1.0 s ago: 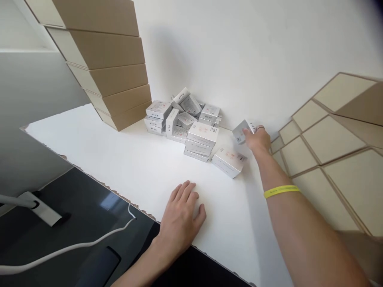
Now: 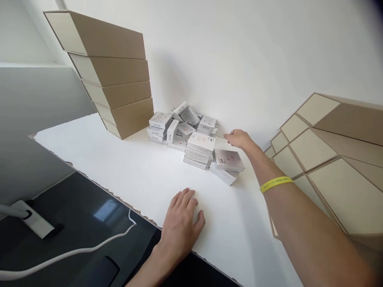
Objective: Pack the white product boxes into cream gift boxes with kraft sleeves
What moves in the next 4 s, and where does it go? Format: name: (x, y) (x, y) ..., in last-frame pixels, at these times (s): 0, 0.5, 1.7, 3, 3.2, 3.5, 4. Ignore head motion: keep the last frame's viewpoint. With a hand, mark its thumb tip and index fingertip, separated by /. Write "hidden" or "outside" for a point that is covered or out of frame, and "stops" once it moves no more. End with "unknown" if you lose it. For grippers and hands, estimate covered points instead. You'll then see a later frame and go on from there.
white product box with red print: (201, 143) (201, 143) (201, 143) (194, 143) (194, 143) (191, 148) (185, 153)
white product box with red print: (198, 153) (198, 153) (198, 153) (194, 153) (193, 153) (191, 160) (185, 166)
white product box with red print: (197, 159) (197, 159) (197, 159) (193, 161) (193, 160) (190, 167) (187, 172)
white product box with red print: (196, 165) (196, 165) (196, 165) (193, 167) (193, 166) (189, 173) (186, 178)
right hand: (224, 135)/(230, 136) (201, 123)/(209, 121) (204, 147)/(214, 126) (200, 159)/(196, 131) (200, 160)/(197, 131) (197, 168)/(193, 136) (192, 173)/(185, 140)

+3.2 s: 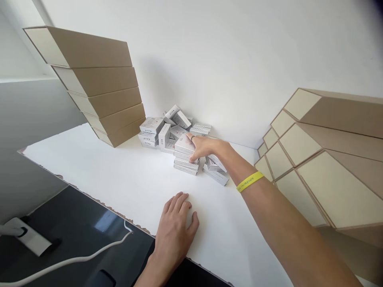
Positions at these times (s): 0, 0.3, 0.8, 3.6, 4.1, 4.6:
cream gift box with kraft cover: (335, 111) (335, 111) (335, 111) (335, 111) (341, 138) (209, 286)
white product box with red print: (184, 146) (181, 152) (175, 158) (180, 157) stops
white product box with red print: (184, 156) (182, 164) (175, 170) (179, 171) stops
white product box with red print: (186, 163) (182, 171) (178, 177) (183, 178) stops
white product box with red print: (186, 170) (182, 177) (179, 182) stops
left hand: (190, 211)/(192, 210) (191, 212)/(191, 210) (190, 212)/(192, 211) (191, 214)/(190, 209) (191, 214)/(190, 208) (134, 224)/(141, 229)
right hand: (191, 163)/(187, 134) (188, 171)/(183, 140) (183, 177)/(176, 144) unknown

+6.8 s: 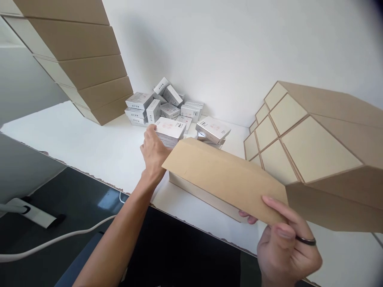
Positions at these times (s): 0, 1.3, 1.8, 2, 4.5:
cream gift box with kraft cover: (221, 182) (235, 185) (231, 182) (228, 180) (235, 192)
white product box with red print: (169, 128) (153, 183) (195, 181) (201, 184) hidden
white product box with red print: (170, 141) (137, 163) (137, 163) (137, 163) (148, 184)
left hand: (177, 143)/(159, 128) (168, 202)/(147, 197) (199, 202)/(189, 188) (207, 196)/(195, 180) (141, 197)/(148, 172)
right hand: (277, 218)/(264, 203) (314, 213)/(295, 205) (342, 199)/(311, 190) (326, 195)/(302, 186) (295, 205)/(300, 234)

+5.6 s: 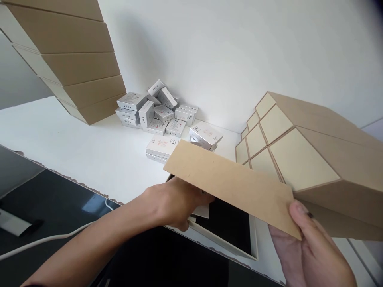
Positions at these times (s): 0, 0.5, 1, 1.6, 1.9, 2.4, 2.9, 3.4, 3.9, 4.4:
cream gift box with kraft cover: (221, 199) (227, 203) (225, 203) (220, 208) stops
white product box with red print: (200, 209) hidden hidden (182, 208) stops
white product box with red print: (162, 147) (162, 147) (162, 147) (162, 147) (166, 141) (164, 138) (171, 134) (140, 142) (141, 157) (146, 158)
right hand: (291, 199)/(277, 190) (302, 201)/(290, 196) (299, 203)/(288, 202) (302, 205)/(292, 210) (301, 209)/(289, 214) (296, 209)/(290, 219) (293, 213)/(287, 222) (287, 210)/(279, 216) (290, 213)/(283, 227) (292, 208)/(283, 217)

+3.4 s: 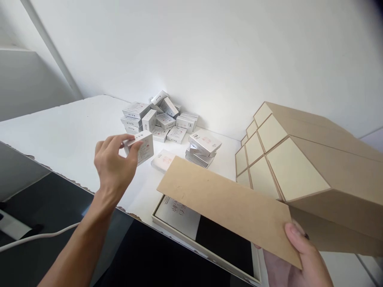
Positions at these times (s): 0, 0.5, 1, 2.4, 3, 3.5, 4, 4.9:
cream gift box with kraft cover: (212, 217) (213, 218) (215, 216) (214, 213) (214, 213) (213, 213) (214, 214) (217, 211)
white product box with red print: (140, 148) (141, 163) (146, 163) (225, 244) (228, 246) (219, 242) (219, 242) hidden
white product box with red print: (163, 161) (163, 161) (163, 161) (163, 161) (163, 161) (163, 161) (183, 184) (238, 250)
left hand: (140, 145)/(136, 142) (147, 173)/(130, 159) (152, 174)/(139, 173) outside/(230, 206) outside/(229, 225) (158, 174)/(151, 164) unknown
right hand: (281, 218)/(275, 225) (284, 222)/(278, 236) (285, 216)/(277, 226) (291, 216)/(277, 221) (289, 214)/(276, 219) (297, 211)/(285, 209) (294, 214)/(283, 218) (304, 215)/(282, 213)

